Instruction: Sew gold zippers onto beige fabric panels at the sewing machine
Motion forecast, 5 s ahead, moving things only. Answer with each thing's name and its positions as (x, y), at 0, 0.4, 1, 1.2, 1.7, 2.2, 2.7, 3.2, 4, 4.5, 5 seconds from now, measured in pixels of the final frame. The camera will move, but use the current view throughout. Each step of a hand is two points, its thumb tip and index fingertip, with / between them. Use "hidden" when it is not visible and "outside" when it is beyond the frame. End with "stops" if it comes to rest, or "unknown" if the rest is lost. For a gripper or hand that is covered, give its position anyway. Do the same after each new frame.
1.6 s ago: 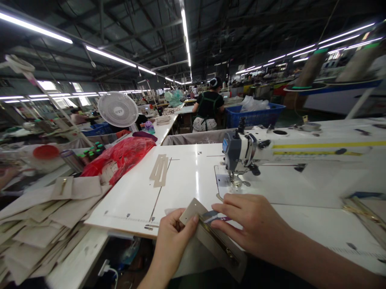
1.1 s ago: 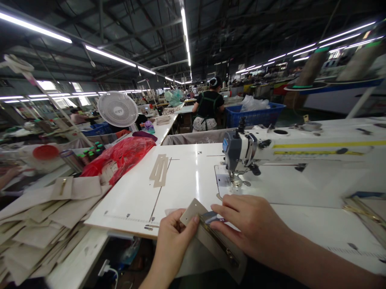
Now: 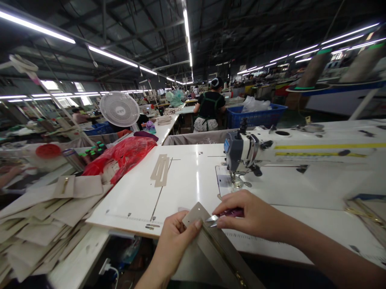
purple thread snips: (224, 216) (224, 217) (217, 222) (221, 219) (215, 223) (216, 220) (223, 220) (222, 222) (222, 221) (220, 221) (222, 218)
right hand: (216, 226)/(213, 223) (216, 227)/(214, 222) (216, 219)/(221, 234) (214, 225)/(217, 228) (214, 219)/(223, 234) (216, 214)/(225, 230) (221, 226)/(219, 219) (219, 227)/(216, 217) (219, 224)/(216, 218) (218, 224)/(215, 217) (214, 223)/(214, 221)

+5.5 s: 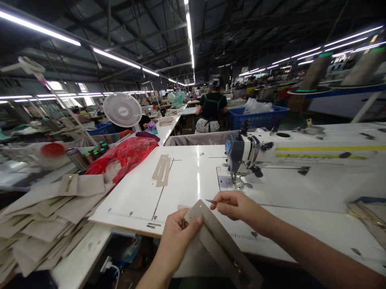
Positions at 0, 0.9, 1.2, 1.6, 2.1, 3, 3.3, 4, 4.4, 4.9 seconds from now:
beige fabric panel with gold zipper: (216, 249) (215, 244) (210, 251) (211, 247) (213, 244) (210, 243) (213, 244) (213, 245) (212, 241) (213, 241)
purple thread snips: (217, 202) (221, 212) (214, 219) (214, 216) (215, 211) (212, 209) (211, 207) (211, 206) (209, 200) (215, 202)
left hand: (203, 217)/(203, 223) (204, 224)/(198, 224) (201, 224)/(193, 221) (202, 222)/(192, 218) (201, 219)/(197, 216) (198, 217)/(197, 217) (202, 217)/(198, 218) (201, 216)/(199, 219) (201, 213)/(201, 213) (202, 211)/(197, 208)
right hand: (212, 210)/(213, 214) (207, 226)/(204, 226) (204, 229)/(205, 229) (205, 221)/(209, 222) (203, 219)/(209, 221) (203, 217)/(209, 219) (202, 219)/(211, 221) (201, 219)/(208, 220) (202, 211)/(206, 213) (205, 210)/(210, 210)

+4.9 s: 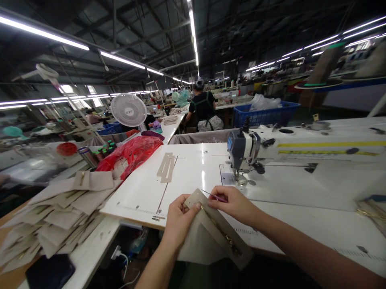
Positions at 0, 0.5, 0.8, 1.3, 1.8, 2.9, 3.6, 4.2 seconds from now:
beige fabric panel with gold zipper: (212, 231) (216, 238) (219, 230) (286, 203) (306, 241) (314, 237) (346, 214) (279, 213)
purple thread snips: (215, 197) (213, 199) (231, 196) outside (314, 212) (311, 196) outside (273, 259)
left hand: (203, 203)/(199, 201) (201, 205)/(200, 205) (202, 198)/(193, 203) (265, 205)/(242, 215) (272, 219)/(257, 202) (271, 195)/(263, 190) (297, 197)/(313, 201) (248, 224)/(249, 230)
right hand: (206, 204)/(211, 204) (206, 209)/(210, 210) (219, 201)/(222, 199) (325, 269)/(303, 222) (305, 211)/(283, 203) (286, 194)/(286, 203) (340, 212)/(317, 207) (275, 242)/(260, 227)

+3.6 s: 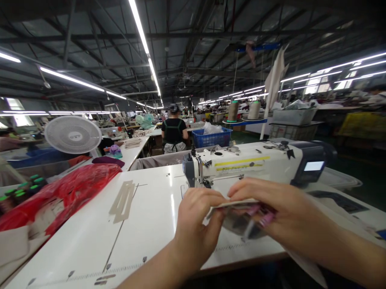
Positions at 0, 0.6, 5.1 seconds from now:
beige fabric panel with gold zipper: (241, 217) (226, 226) (207, 194)
purple thread snips: (258, 217) (227, 277) (234, 208)
left hand: (220, 211)/(227, 212) (204, 247)/(206, 254) (198, 202)/(198, 202)
right hand: (238, 216)/(229, 215) (226, 257)/(215, 246) (230, 208)/(228, 197)

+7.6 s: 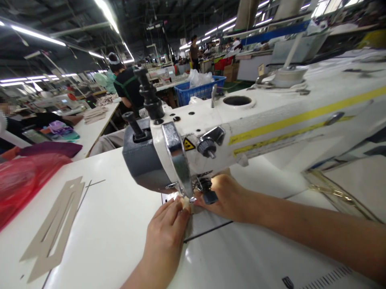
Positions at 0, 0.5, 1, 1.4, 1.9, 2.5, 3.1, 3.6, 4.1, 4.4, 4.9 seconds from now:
beige fabric panel with gold zipper: (188, 203) (188, 203) (188, 203) (188, 204) (188, 203) (189, 203) (191, 200) (193, 199) (193, 199) (194, 194) (195, 190)
purple thread snips: hidden hidden hidden hidden hidden hidden (199, 216) (201, 210) (202, 214) (200, 199) (205, 202)
left hand: (185, 214)/(191, 210) (185, 212)/(191, 209) (183, 214)/(190, 210) (184, 212)/(191, 209) (185, 209)/(191, 206) (182, 209)/(187, 204) (180, 208)/(185, 203) (180, 208)/(186, 206) (181, 206)/(186, 206) (180, 204)/(186, 202) (181, 198)/(182, 199)
right hand: (197, 198)/(202, 202) (196, 198)/(202, 201) (200, 196)/(206, 202) (200, 196)/(210, 205) unknown

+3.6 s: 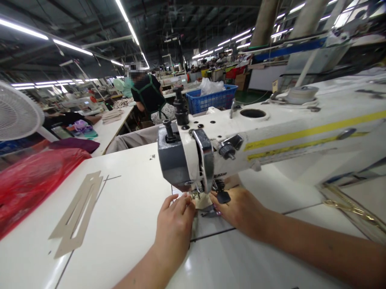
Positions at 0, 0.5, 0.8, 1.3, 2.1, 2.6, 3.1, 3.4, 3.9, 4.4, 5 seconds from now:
purple thread snips: (211, 212) (212, 216) (210, 201) (215, 205) (213, 219) (205, 222) (205, 222) (204, 221) (205, 220) (206, 218) (203, 214)
left hand: (192, 207)/(197, 206) (192, 205)/(197, 206) (192, 203)/(197, 203) (193, 198)/(193, 200) (193, 213)/(200, 208) (194, 209)/(199, 207) (194, 208)/(199, 206) (195, 208)/(199, 204) (196, 206)/(199, 207) (195, 205)/(198, 208) (193, 204)/(197, 206)
right hand: (216, 200)/(216, 206) (215, 203)/(214, 207) (216, 199)/(219, 204) (217, 200)/(213, 197) (214, 210)/(208, 205) (210, 208)/(203, 206) (208, 210)/(202, 207) (207, 207)/(202, 207) (207, 207)/(205, 209) (207, 204)/(205, 207) (209, 203)/(205, 205)

